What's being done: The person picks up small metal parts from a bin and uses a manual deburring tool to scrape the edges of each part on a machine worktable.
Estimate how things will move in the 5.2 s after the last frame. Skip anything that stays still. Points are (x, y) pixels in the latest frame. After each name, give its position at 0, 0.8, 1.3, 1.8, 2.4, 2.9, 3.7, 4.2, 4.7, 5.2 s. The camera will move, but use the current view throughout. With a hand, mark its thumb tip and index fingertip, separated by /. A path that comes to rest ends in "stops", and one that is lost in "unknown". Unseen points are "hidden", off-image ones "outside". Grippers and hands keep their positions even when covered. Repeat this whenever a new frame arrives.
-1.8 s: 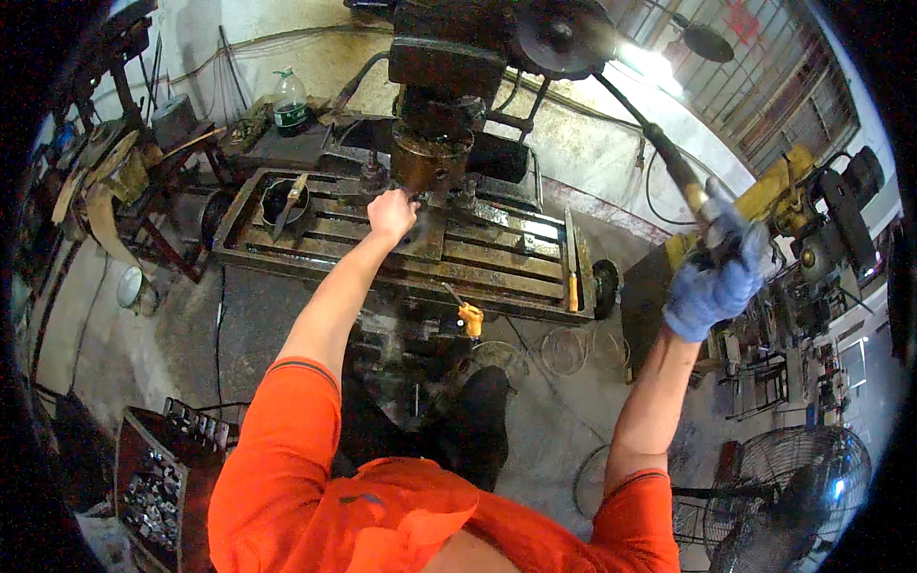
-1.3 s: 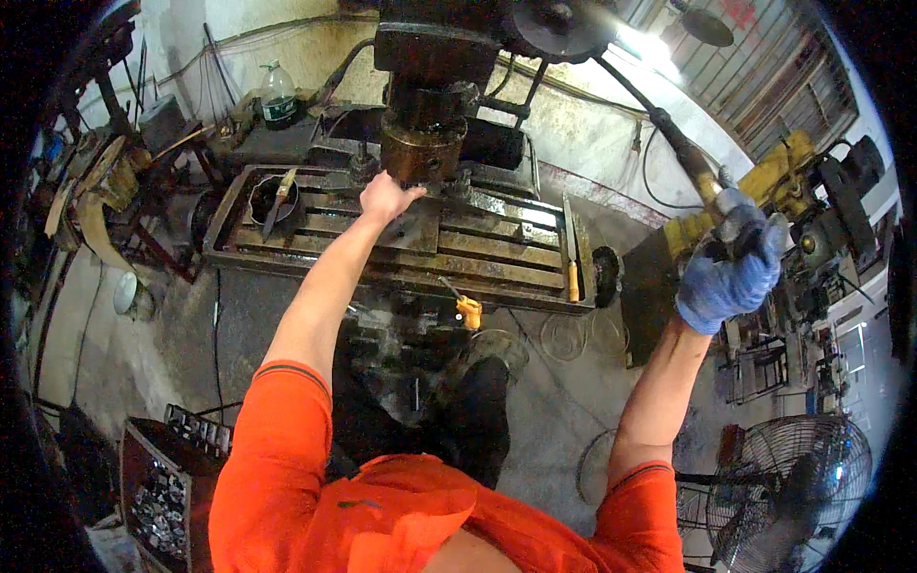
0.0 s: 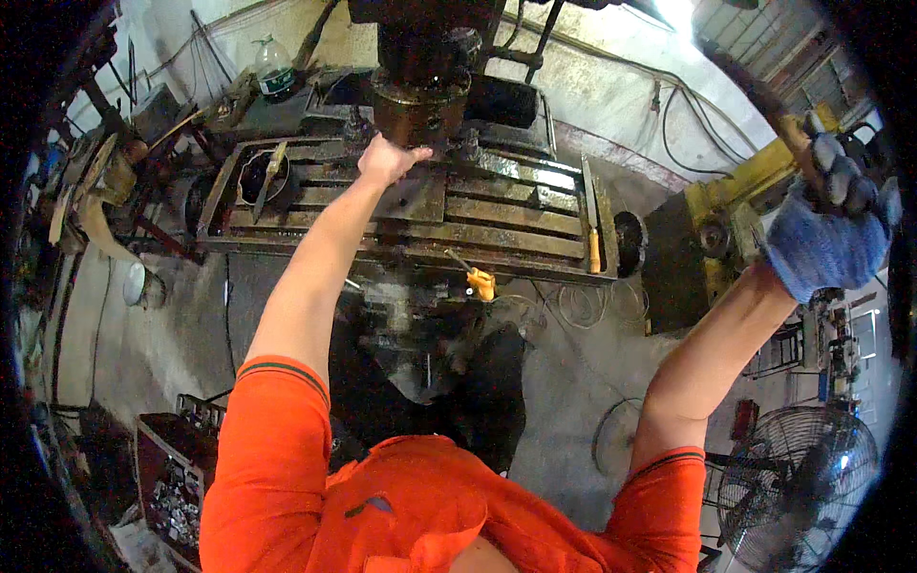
long machine feed lever: (759, 97) (783, 63) (783, 64) (765, 51) (772, 58) (780, 60) (774, 65) (760, 51) stops
left hand: (430, 154)/(403, 148) (362, 198)/(363, 176) unknown

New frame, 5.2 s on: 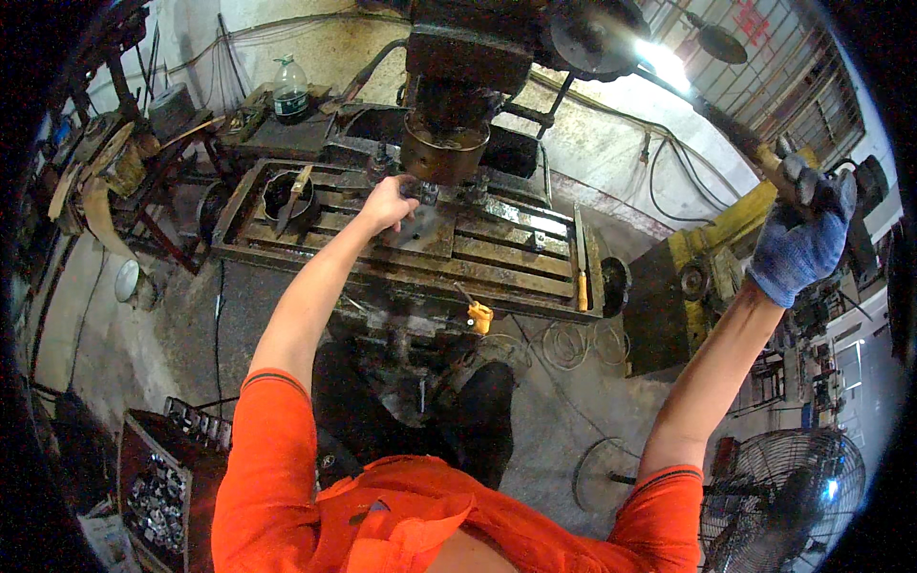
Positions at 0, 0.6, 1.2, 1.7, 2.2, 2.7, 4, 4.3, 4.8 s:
long machine feed lever: (728, 125) (726, 138) (722, 154) (713, 164) (703, 169) (708, 162) (690, 164) (690, 166) (677, 167)
wooden-handled oil brush: (294, 198) (294, 198) (294, 198) (294, 198) (294, 198) (294, 198) (369, 208) (403, 194) (409, 202)
left hand: (415, 202)/(415, 180) (423, 200)/(418, 181) (426, 199)/(418, 189) (426, 200)/(413, 196) (424, 200)/(412, 189) (425, 199)/(411, 189) (335, 226)/(336, 217) (391, 199)/(390, 192) (390, 210)/(393, 206)
right hand: (839, 183)/(812, 183) (827, 202)/(796, 196) (817, 240)/(783, 232) (801, 258)/(762, 256) (781, 260)/(744, 260) (793, 249)/(754, 240) (763, 264)/(732, 245) (767, 269)/(731, 241) (742, 273)/(712, 256)

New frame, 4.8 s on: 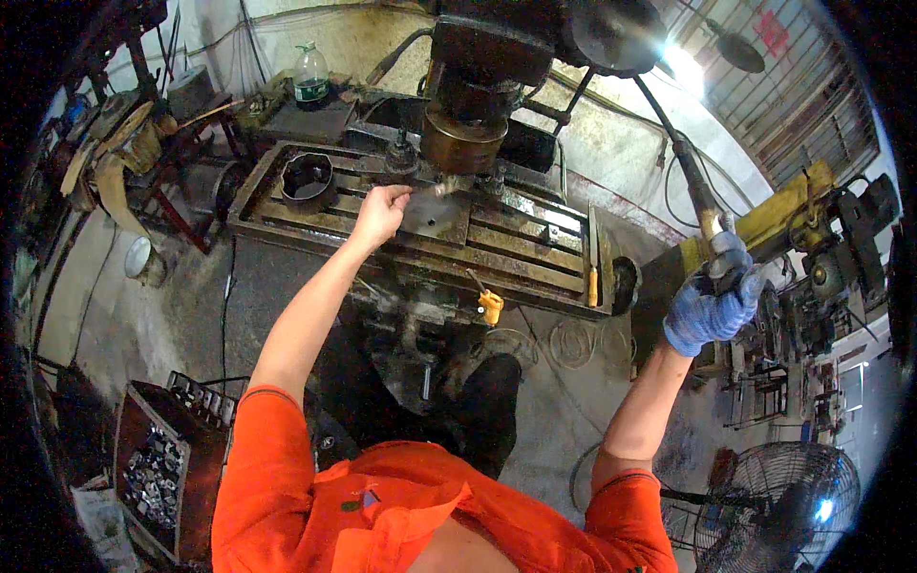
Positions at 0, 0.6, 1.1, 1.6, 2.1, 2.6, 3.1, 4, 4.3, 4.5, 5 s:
long machine feed lever: (691, 169) (683, 184) (689, 190) (723, 188) (734, 167) (768, 116) (771, 93) stops
wooden-handled oil brush: (426, 189) (418, 203) (429, 204) (432, 197) (438, 189) (415, 184) (312, 170) (317, 177) stops
yellow air blow gun: (490, 305) (490, 305) (490, 305) (490, 305) (490, 305) (490, 305) (490, 305) (472, 255) (461, 213) (441, 263) (390, 363)
left hand: (407, 195)/(409, 192) (394, 211)/(399, 206) (404, 209)/(406, 209) (406, 203)/(403, 202) (417, 194)/(415, 194) (386, 192)/(382, 190) (306, 185)/(302, 176) (263, 247)/(265, 236) (264, 260)/(267, 248) (275, 274)/(277, 264) (269, 317)/(275, 300)
right hand: (749, 270)/(721, 253) (721, 281)/(691, 271) (723, 283)/(689, 275) (748, 273)/(717, 252) (791, 239)/(773, 231) (811, 161)/(814, 144) (515, 326)/(519, 319) (475, 277)/(497, 275) (464, 239)/(480, 239) (451, 290)/(476, 288) (407, 385)/(423, 373)

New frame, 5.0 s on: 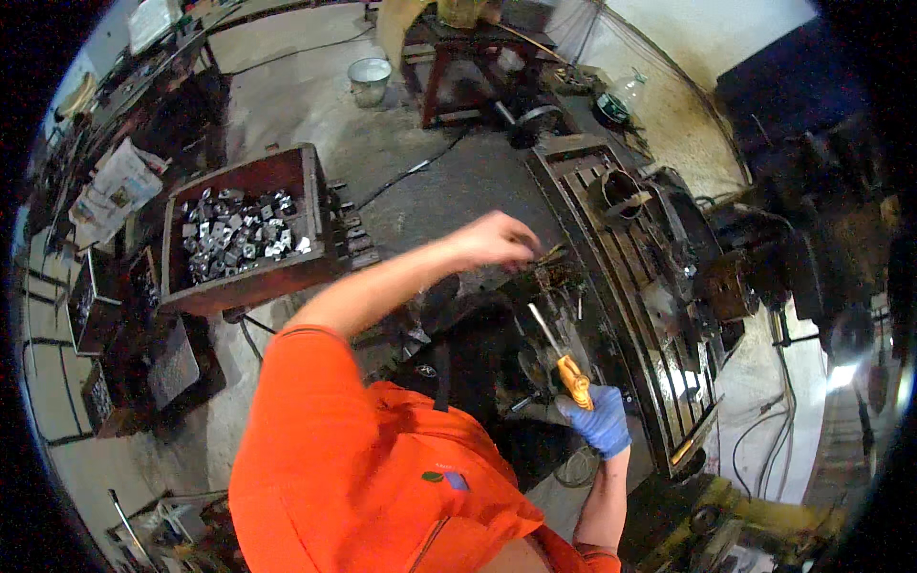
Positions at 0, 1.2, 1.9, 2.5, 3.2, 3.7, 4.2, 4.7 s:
yellow air blow gun: (573, 380) (569, 391) (552, 383) (664, 412) (631, 401) stops
small metal block: hidden hidden (467, 172) (678, 303) (684, 299) stops
left hand: (526, 255)/(536, 248) (286, 201)/(288, 198) (447, 167)/(454, 163) (663, 301)/(669, 293) (671, 304)/(677, 297) (675, 302)/(681, 287) (673, 298)/(672, 284) (673, 297)/(672, 284)
right hand: (564, 403)/(574, 404) (552, 412)/(563, 403) (545, 407)/(556, 405) (649, 411)/(654, 408) (630, 440)/(635, 441) unknown

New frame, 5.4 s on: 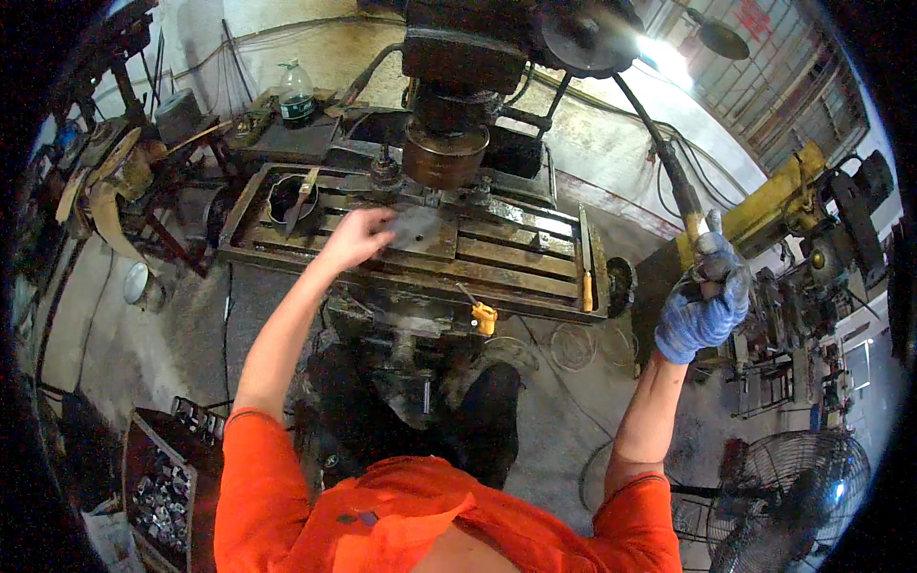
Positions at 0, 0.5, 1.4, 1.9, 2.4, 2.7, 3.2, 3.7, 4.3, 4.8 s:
long machine feed lever: (675, 172) (666, 181) (677, 172) (707, 152) (761, 77) (762, 72) (762, 72) (762, 72) hidden hidden
small metal block: (431, 198) (431, 198) (431, 198) (431, 198) (431, 198) (431, 198) (430, 194) (429, 193) (470, 235) (572, 284)
left hand: (389, 235)/(390, 215) (134, 372)/(134, 365) (183, 454)/(172, 450) (143, 410)/(140, 404) (367, 245)/(367, 236) (404, 217)/(400, 205) (420, 203)/(413, 183) (426, 204)/(423, 185) (462, 244)/(463, 217) (560, 291)/(565, 271)
right hand: (739, 272)/(708, 263) (718, 278)/(690, 278) (740, 267)/(710, 255) (798, 223)/(766, 200) (841, 154)/(848, 124) (588, 393)/(587, 391) (563, 418)/(560, 415) (559, 423)/(555, 425) (555, 428)/(551, 427) (557, 453)/(554, 452)

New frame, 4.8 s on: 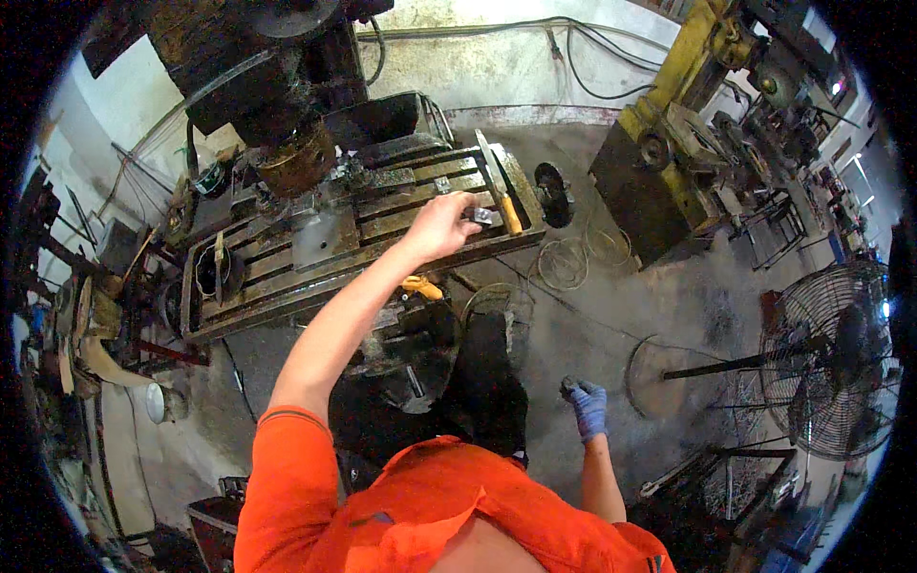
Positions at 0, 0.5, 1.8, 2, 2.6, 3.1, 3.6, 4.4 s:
small metal block: (481, 216) (438, 217) (423, 193) (396, 207) hidden hidden hidden hidden
small metal block: hidden hidden hidden hidden hidden hidden (229, 540) (225, 379)
left hand: (477, 228)/(475, 206) (436, 231)/(435, 211) (423, 202)/(414, 182) (405, 220)/(399, 197) (228, 548)/(216, 541) (257, 544)/(249, 534) (232, 545)/(226, 542) (217, 380)/(219, 366)
right hand: (568, 385)/(565, 384) (539, 370)/(539, 372) (553, 372)/(552, 370) (544, 366)/(542, 366) (474, 340)/(478, 341) (480, 338)/(480, 335) (483, 332)/(481, 329) (428, 289)/(437, 279)

